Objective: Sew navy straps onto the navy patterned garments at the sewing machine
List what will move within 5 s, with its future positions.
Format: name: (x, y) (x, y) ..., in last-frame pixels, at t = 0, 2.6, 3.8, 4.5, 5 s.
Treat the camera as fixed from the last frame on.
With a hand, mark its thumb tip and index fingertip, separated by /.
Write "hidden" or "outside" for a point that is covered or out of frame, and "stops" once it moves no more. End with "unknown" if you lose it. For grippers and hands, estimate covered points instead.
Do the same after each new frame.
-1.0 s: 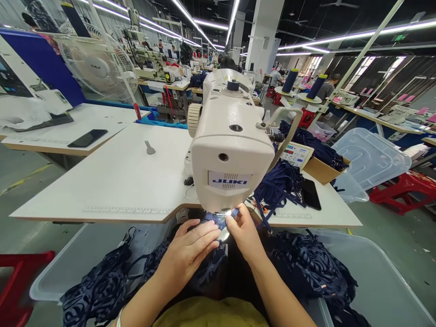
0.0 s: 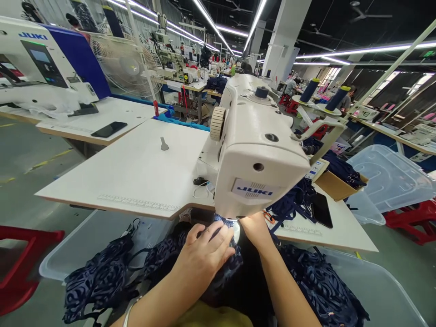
navy patterned garment: (228, 262) (233, 257) (239, 299) (228, 262) (233, 258)
left hand: (233, 246)/(236, 233) (235, 245)/(237, 228) (235, 267)/(234, 271) (221, 252)/(234, 239) (231, 241)/(237, 227)

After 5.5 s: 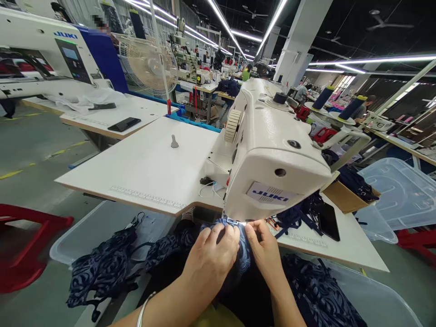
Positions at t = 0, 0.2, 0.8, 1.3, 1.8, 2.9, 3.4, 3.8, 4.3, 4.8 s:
navy patterned garment: (241, 254) (243, 252) (244, 252) (234, 242) (221, 231) (220, 229) (220, 230) (221, 231) (228, 252) (279, 277)
left hand: (236, 243)/(241, 229) (236, 242)/(240, 228) (260, 280)/(244, 235) (223, 252)/(240, 241) (220, 249)/(237, 237) (223, 246)/(236, 233) (220, 248)/(233, 234) (219, 249)/(235, 236) (219, 247)/(225, 230) (180, 252)/(168, 267)
right hand: (248, 227)/(247, 230) (257, 234)/(255, 235) (276, 244)/(281, 255) (245, 233)/(246, 224) (246, 228)/(241, 229) (246, 223)/(243, 234) (244, 224)/(240, 233) (248, 224)/(245, 227) (239, 246)/(243, 252) (370, 258)/(365, 260)

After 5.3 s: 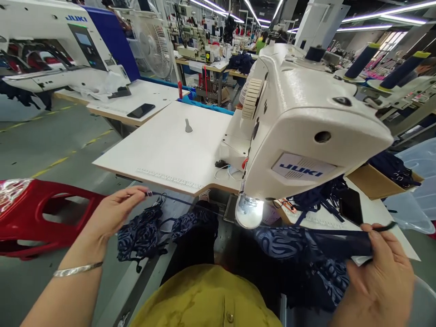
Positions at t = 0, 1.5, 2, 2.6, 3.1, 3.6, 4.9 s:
navy patterned garment: (293, 243) (254, 253) (244, 255) (242, 250) (244, 248) (251, 256) (235, 212)
navy strap: (178, 201) (257, 228) (245, 241) (247, 237) (251, 238) (271, 242) (263, 206)
left hand: (147, 194)/(140, 195) (246, 241)/(250, 230) (239, 239)/(237, 244) (247, 244)/(246, 242) (247, 247)/(243, 253) (249, 249)/(249, 251) (248, 236)/(257, 227)
right hand: (366, 230)/(370, 231) (264, 228)/(258, 228) (252, 246)/(247, 248) (253, 242)/(247, 244) (251, 243)/(251, 238) (253, 250)/(257, 251) (256, 211)/(259, 211)

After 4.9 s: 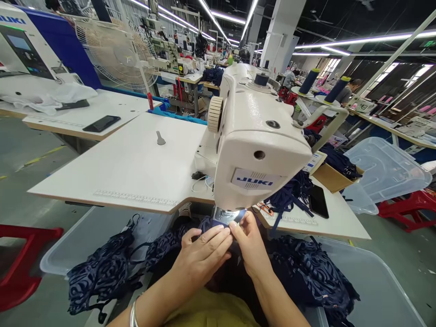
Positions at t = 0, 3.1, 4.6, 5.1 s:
navy patterned garment: (211, 227) (216, 218) (165, 247) (165, 247)
navy patterned garment: (307, 268) (307, 268) (308, 270) (252, 258)
left hand: (225, 251)/(233, 240) (233, 238)/(237, 220) unknown

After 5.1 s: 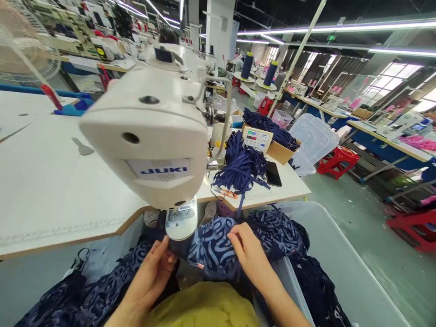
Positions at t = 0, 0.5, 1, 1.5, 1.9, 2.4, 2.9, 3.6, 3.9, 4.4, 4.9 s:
navy patterned garment: (215, 247) (194, 271) (202, 257) (207, 260) (205, 259) (204, 257) (207, 256) (212, 243) (193, 254) (204, 254) (201, 250)
left hand: (176, 242)/(177, 253) (177, 262)/(182, 260) (179, 247)/(187, 233) (182, 244)/(184, 225) (183, 241)/(184, 222) (184, 240)/(184, 222) (181, 241)/(177, 222) (178, 243)/(180, 229) (101, 252)/(113, 245) (167, 252)/(186, 231) (164, 247)/(182, 227)
right hand: (231, 237)/(229, 240) (185, 264)/(179, 260) (193, 221)/(199, 221) (195, 212)/(190, 214) (194, 209)/(195, 218) (194, 207)/(192, 216) (194, 207)/(197, 208) (217, 222)/(219, 224) (188, 220)/(193, 230) (196, 211)/(198, 212) (197, 206)/(197, 207)

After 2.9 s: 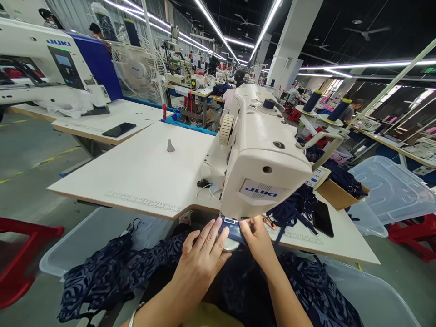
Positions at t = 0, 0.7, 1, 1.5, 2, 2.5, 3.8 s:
navy patterned garment: (244, 277) (249, 266) (235, 267) (242, 273) (238, 267) (236, 257) (238, 255)
left hand: (230, 249)/(230, 230) (228, 250)/(230, 237) (178, 229)/(186, 228) (219, 254)/(235, 242) (216, 248)/(231, 236) (209, 246)/(227, 233) (236, 290)/(235, 237)
right hand: (242, 221)/(243, 223) (259, 246)/(258, 249) (238, 232)/(239, 243) (243, 226)/(244, 228) (244, 221)/(244, 222) (246, 219)/(246, 224) (271, 218)/(264, 221)

